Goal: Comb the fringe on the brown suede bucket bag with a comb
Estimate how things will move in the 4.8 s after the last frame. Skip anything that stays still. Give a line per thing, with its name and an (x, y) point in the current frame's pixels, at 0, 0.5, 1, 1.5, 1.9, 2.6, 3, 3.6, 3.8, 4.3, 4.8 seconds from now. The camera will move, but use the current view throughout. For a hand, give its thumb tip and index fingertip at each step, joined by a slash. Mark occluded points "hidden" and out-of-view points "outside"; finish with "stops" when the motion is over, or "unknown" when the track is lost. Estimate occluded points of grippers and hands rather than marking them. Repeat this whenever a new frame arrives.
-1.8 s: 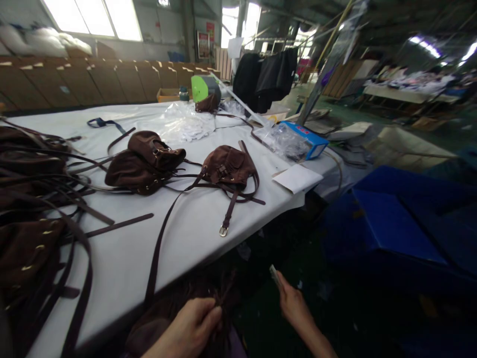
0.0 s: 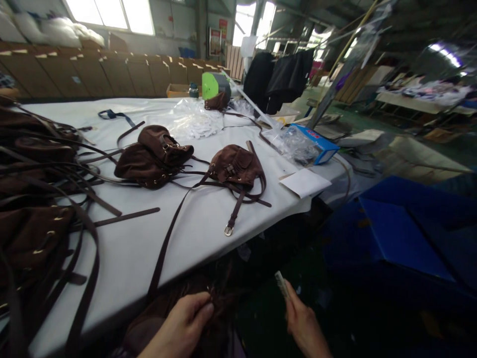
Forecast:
white plastic comb: (282, 285) (261, 287) (204, 292) (231, 254) (263, 277) (229, 283) (245, 279) (251, 276) (204, 303) (234, 282) (229, 272)
left hand: (214, 304)/(208, 323) (209, 301)/(203, 321) (192, 264)/(193, 257) (218, 304)/(218, 287) (216, 305)/(214, 311) (217, 323)/(208, 327) (216, 308)/(211, 320) unknown
right hand: (288, 301)/(282, 280) (279, 316)/(263, 289) (220, 316)/(211, 287) (244, 278)/(234, 255) (262, 281)/(262, 267) (254, 307)/(235, 277) (251, 297)/(248, 270) (257, 290)/(253, 269) (228, 325)/(209, 298) (260, 306)/(238, 281) (249, 296)/(232, 271)

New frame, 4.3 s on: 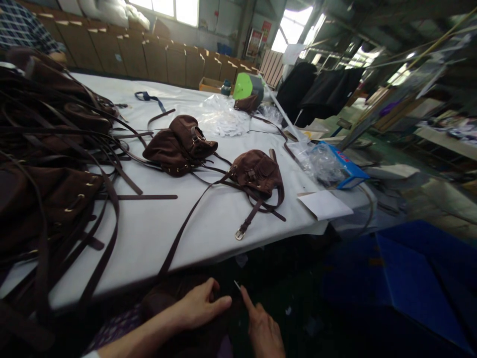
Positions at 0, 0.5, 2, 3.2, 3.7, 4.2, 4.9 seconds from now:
white plastic comb: (238, 287) (236, 277) (250, 287) (233, 281) (220, 315) (232, 289) (284, 291)
left hand: (228, 294)/(219, 289) (229, 324)/(221, 327) (216, 320)/(217, 317) (228, 315)/(223, 315) (218, 270)/(221, 277) (231, 291)/(221, 284) (227, 295)/(226, 304)
right hand: (262, 319)/(243, 288) (253, 306)/(239, 276) (258, 308)/(255, 283) (254, 311)/(238, 281) (243, 333)/(227, 312) (254, 317)/(237, 292) (289, 309)/(283, 291)

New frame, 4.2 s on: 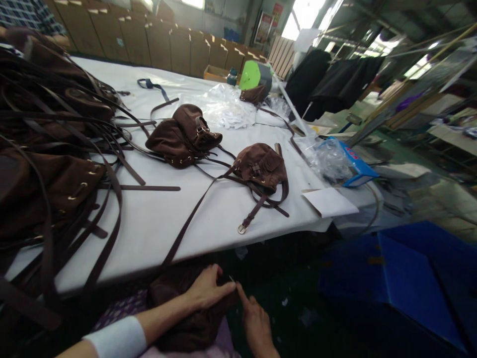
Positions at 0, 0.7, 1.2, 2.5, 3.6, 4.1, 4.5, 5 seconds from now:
white plastic comb: (233, 281) (284, 286) (226, 289) (219, 310) (243, 270) (261, 292) (227, 283) (239, 269)
left hand: (232, 284)/(223, 276) (228, 288)/(227, 296) (218, 265)/(216, 269) (223, 259)/(224, 268) (235, 303)/(225, 316) (223, 266)/(220, 279) (219, 267)/(215, 269) (231, 298)/(226, 308)
right hand: (254, 309)/(238, 284) (289, 302)/(284, 285) (244, 319)/(230, 290) (245, 325)/(228, 305) (261, 296)/(250, 274) (266, 312)/(263, 289) (244, 313)/(233, 283) (256, 292)/(245, 268)

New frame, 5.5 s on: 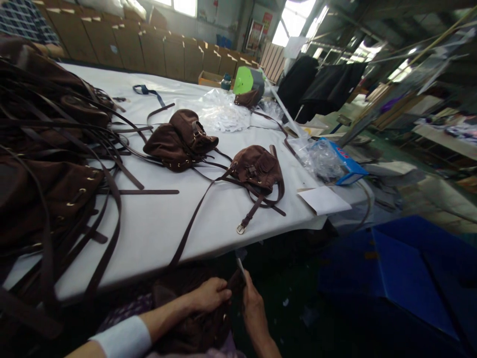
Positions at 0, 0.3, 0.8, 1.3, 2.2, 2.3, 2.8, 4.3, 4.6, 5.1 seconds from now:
white plastic comb: (241, 267) (244, 271) (231, 272) (239, 268) (229, 276) (229, 278) (246, 278) (286, 280) (250, 293) (271, 286)
left hand: (230, 292)/(226, 301) (235, 286)/(231, 301) (230, 301)/(222, 311) (229, 289)/(225, 303) (229, 286)/(228, 296) (229, 287)/(228, 297) (233, 294)/(232, 303) (231, 298)/(240, 304) (212, 256)/(214, 252) (207, 261)/(210, 259)
right hand: (242, 289)/(242, 268) (248, 297)/(246, 273) (238, 296)/(234, 277) (238, 287)/(236, 269) (236, 299)/(230, 275) (236, 303)/(231, 279) (254, 299)/(250, 279) (286, 290)/(281, 284) (252, 309)/(248, 287) (280, 309)/(274, 290)

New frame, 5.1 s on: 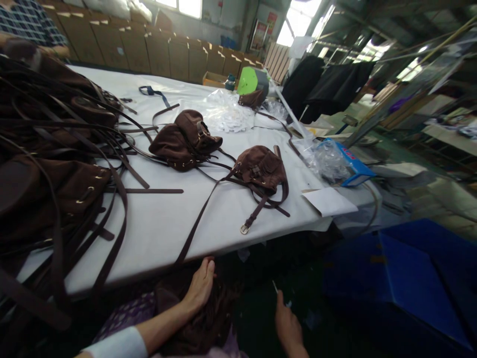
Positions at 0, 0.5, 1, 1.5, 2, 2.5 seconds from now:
white plastic comb: (276, 287) (249, 295) (258, 286) (258, 298) (264, 268) (283, 287)
left hand: (212, 260)/(214, 258) (208, 256)/(214, 256) (212, 257)/(217, 257) (209, 257)/(215, 261) (243, 307)/(249, 282) (234, 284)/(240, 291)
right hand: (285, 311)/(279, 291) (266, 322)/(250, 295) (272, 307)/(261, 286) (282, 326)/(265, 303) (277, 291)/(269, 270) (287, 300)/(278, 293)

